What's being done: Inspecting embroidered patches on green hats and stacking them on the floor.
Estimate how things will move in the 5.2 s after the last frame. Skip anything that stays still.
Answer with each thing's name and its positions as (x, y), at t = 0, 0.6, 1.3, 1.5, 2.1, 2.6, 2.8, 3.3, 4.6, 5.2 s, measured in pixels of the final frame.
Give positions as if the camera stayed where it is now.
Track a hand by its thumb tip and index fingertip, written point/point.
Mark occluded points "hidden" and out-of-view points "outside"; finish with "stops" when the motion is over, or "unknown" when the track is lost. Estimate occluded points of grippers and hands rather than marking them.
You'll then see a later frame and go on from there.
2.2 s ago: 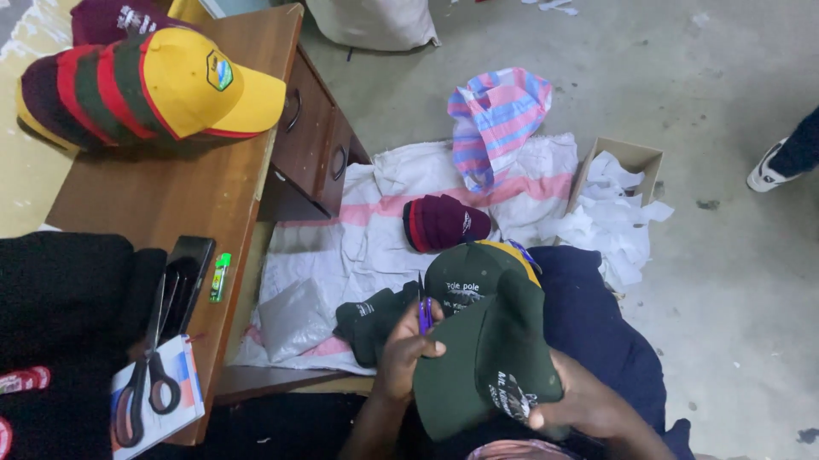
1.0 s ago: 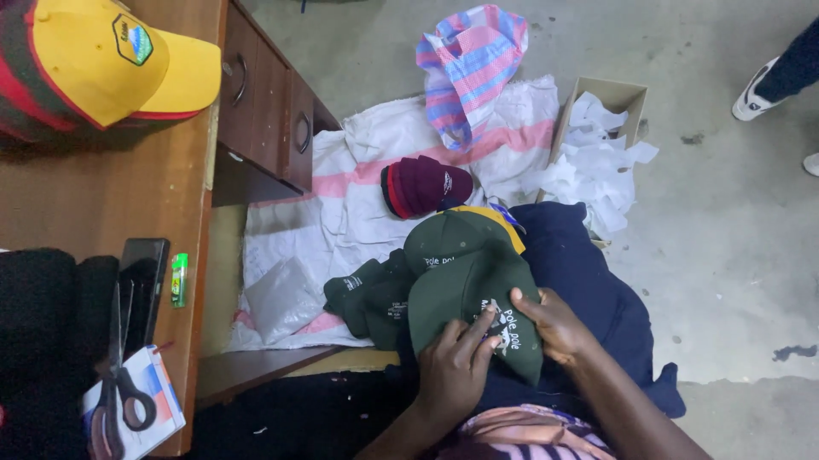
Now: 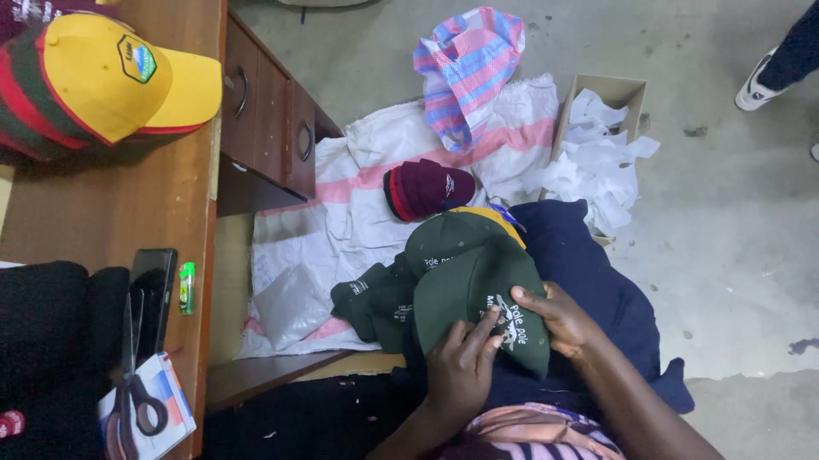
right hand: (516, 294)/(505, 300) (514, 296)/(505, 300) (514, 297)/(506, 300) (517, 293)/(508, 298) (516, 295)/(511, 303) (512, 298)/(509, 307) (513, 298)/(510, 307) (512, 301)/(511, 310) stops

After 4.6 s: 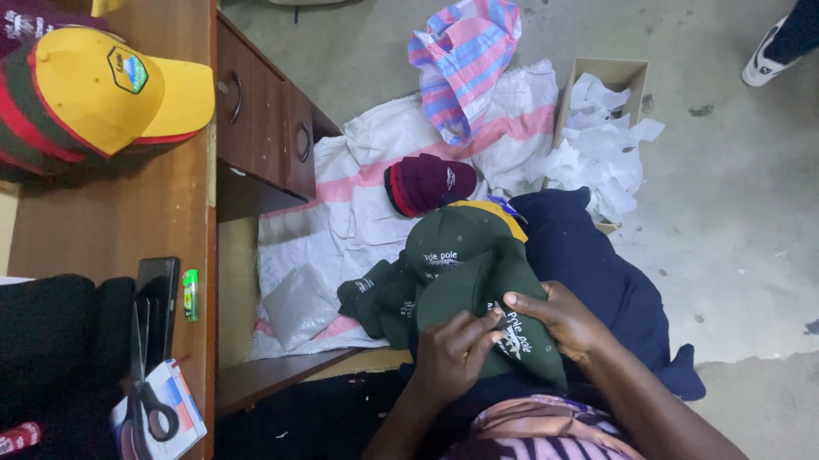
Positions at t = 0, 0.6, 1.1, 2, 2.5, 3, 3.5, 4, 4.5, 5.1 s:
dark green embroidered cap: (491, 314) (494, 315) (493, 314) (489, 302) (487, 293) (484, 302) (487, 297) (484, 294) (494, 282) (493, 280)
left hand: (496, 336)/(498, 316) (498, 333)/(500, 313) (497, 330)/(501, 310) (509, 343)/(504, 315) (504, 345)/(501, 314) (507, 344)/(506, 310) (505, 338)/(508, 314) (504, 340)/(502, 315) (514, 355)/(510, 320) (511, 354)/(507, 318)
right hand: (512, 301)/(510, 311) (513, 300)/(513, 313) (514, 298)/(513, 310) (520, 293)/(513, 300) (519, 293)/(511, 299) (523, 283)/(506, 291) (526, 289)/(512, 292) (524, 293)/(512, 296) (529, 297)/(524, 299) (525, 299)/(525, 303)

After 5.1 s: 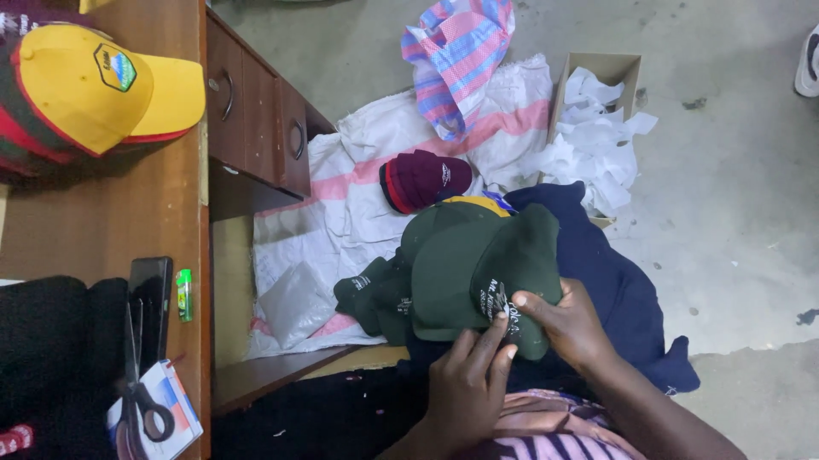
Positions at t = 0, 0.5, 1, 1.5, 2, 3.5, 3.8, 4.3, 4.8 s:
dark green embroidered cap: (489, 281) (486, 284) (482, 289) (481, 295) (479, 303) (499, 323) stops
left hand: (507, 356)/(503, 320) (505, 355)/(503, 325) (504, 351)/(505, 323) (504, 351)/(501, 323) (498, 350)/(502, 326) (511, 356)/(515, 329) stops
right hand: (521, 300)/(521, 304) (520, 301)/(518, 302) (522, 299)/(513, 301) (521, 299)/(514, 301) (517, 305)/(511, 307) (522, 276)/(509, 300) (522, 280)/(507, 299) stops

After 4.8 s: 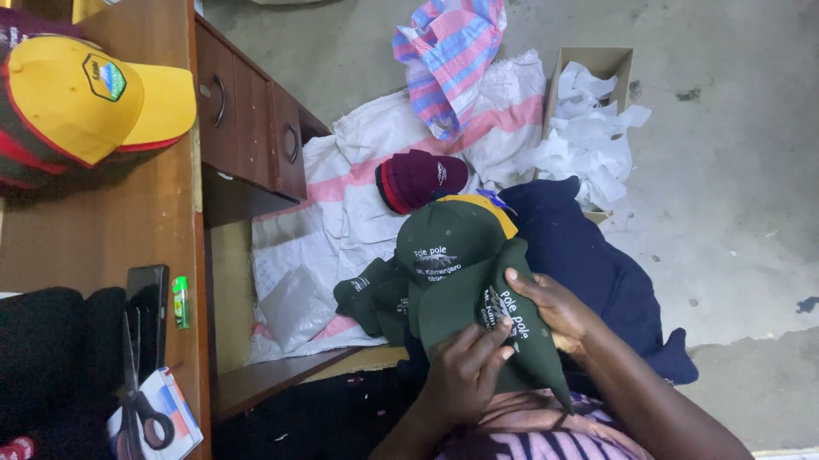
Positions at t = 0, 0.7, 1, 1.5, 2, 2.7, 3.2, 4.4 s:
dark green embroidered cap: (494, 317) (487, 314) (488, 314) (488, 313) (488, 313) (489, 314) (482, 361) (478, 255)
left hand: (507, 349)/(509, 324) (512, 352)/(506, 320) (508, 348)/(501, 316) (510, 354)/(507, 324) (509, 356)/(507, 325) (507, 349)/(506, 326) (465, 323)/(472, 297) (409, 306)/(415, 296)
right hand: (511, 275)/(500, 297) (513, 273)/(498, 291) (513, 275)/(496, 291) (514, 272)/(497, 292) (516, 268)/(498, 290) (512, 270)/(496, 292) (496, 356)/(500, 355) (558, 290)/(513, 272)

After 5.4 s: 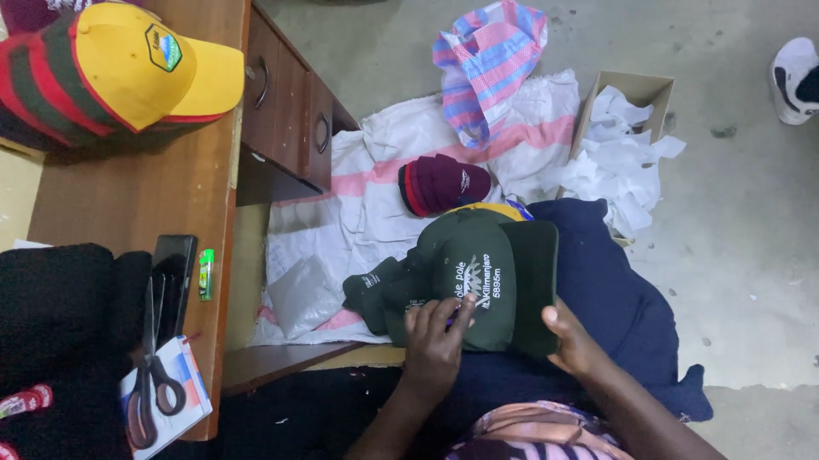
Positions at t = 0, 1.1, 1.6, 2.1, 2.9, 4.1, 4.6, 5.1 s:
dark green embroidered cap: (493, 284) (488, 287) (490, 284) (514, 296) (505, 326) hidden hidden hidden
purple thread snips: (452, 318) (444, 320) (447, 320) (348, 324) (178, 330) stops
green lighter: (206, 273) (206, 273) (206, 273) (206, 273) (220, 261) (455, 305) stops
left hand: (467, 324)/(469, 295) (461, 322)/(469, 299) (460, 320)/(468, 295) (328, 290)/(323, 271) (237, 272)/(226, 262) (445, 291)/(458, 318) (443, 283)/(457, 319) (441, 283)/(455, 319)
right hand: (546, 315)/(516, 281) (538, 326)/(510, 286) (547, 322)/(512, 286) (571, 314)/(545, 282) (604, 374)/(559, 332) unknown

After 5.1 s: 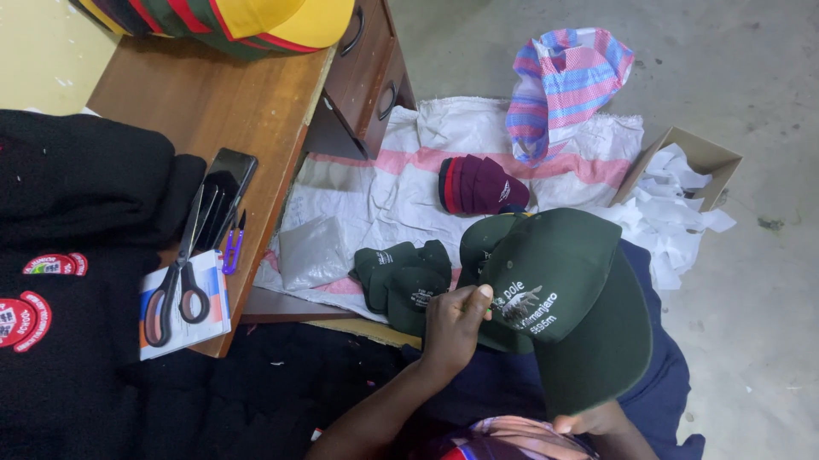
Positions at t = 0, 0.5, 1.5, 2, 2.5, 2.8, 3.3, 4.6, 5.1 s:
dark green embroidered cap: hidden (564, 302) (536, 305) (543, 309) (550, 314) (542, 311) (536, 312) (523, 277) (523, 295)
purple thread snips: (234, 244) (234, 244) (234, 244) (234, 244) (234, 244) (244, 241) (259, 236) hidden hidden
green lighter: (486, 310) (487, 309) (433, 253) (249, 223) (255, 200) stops
left hand: (485, 281)/(486, 321) (486, 288)/(485, 319) (445, 263)/(455, 254) (263, 233)/(243, 214) (252, 220)/(233, 218) (256, 247)/(243, 247) (244, 260)/(241, 261) (458, 297)/(458, 299) (468, 315)/(449, 293)

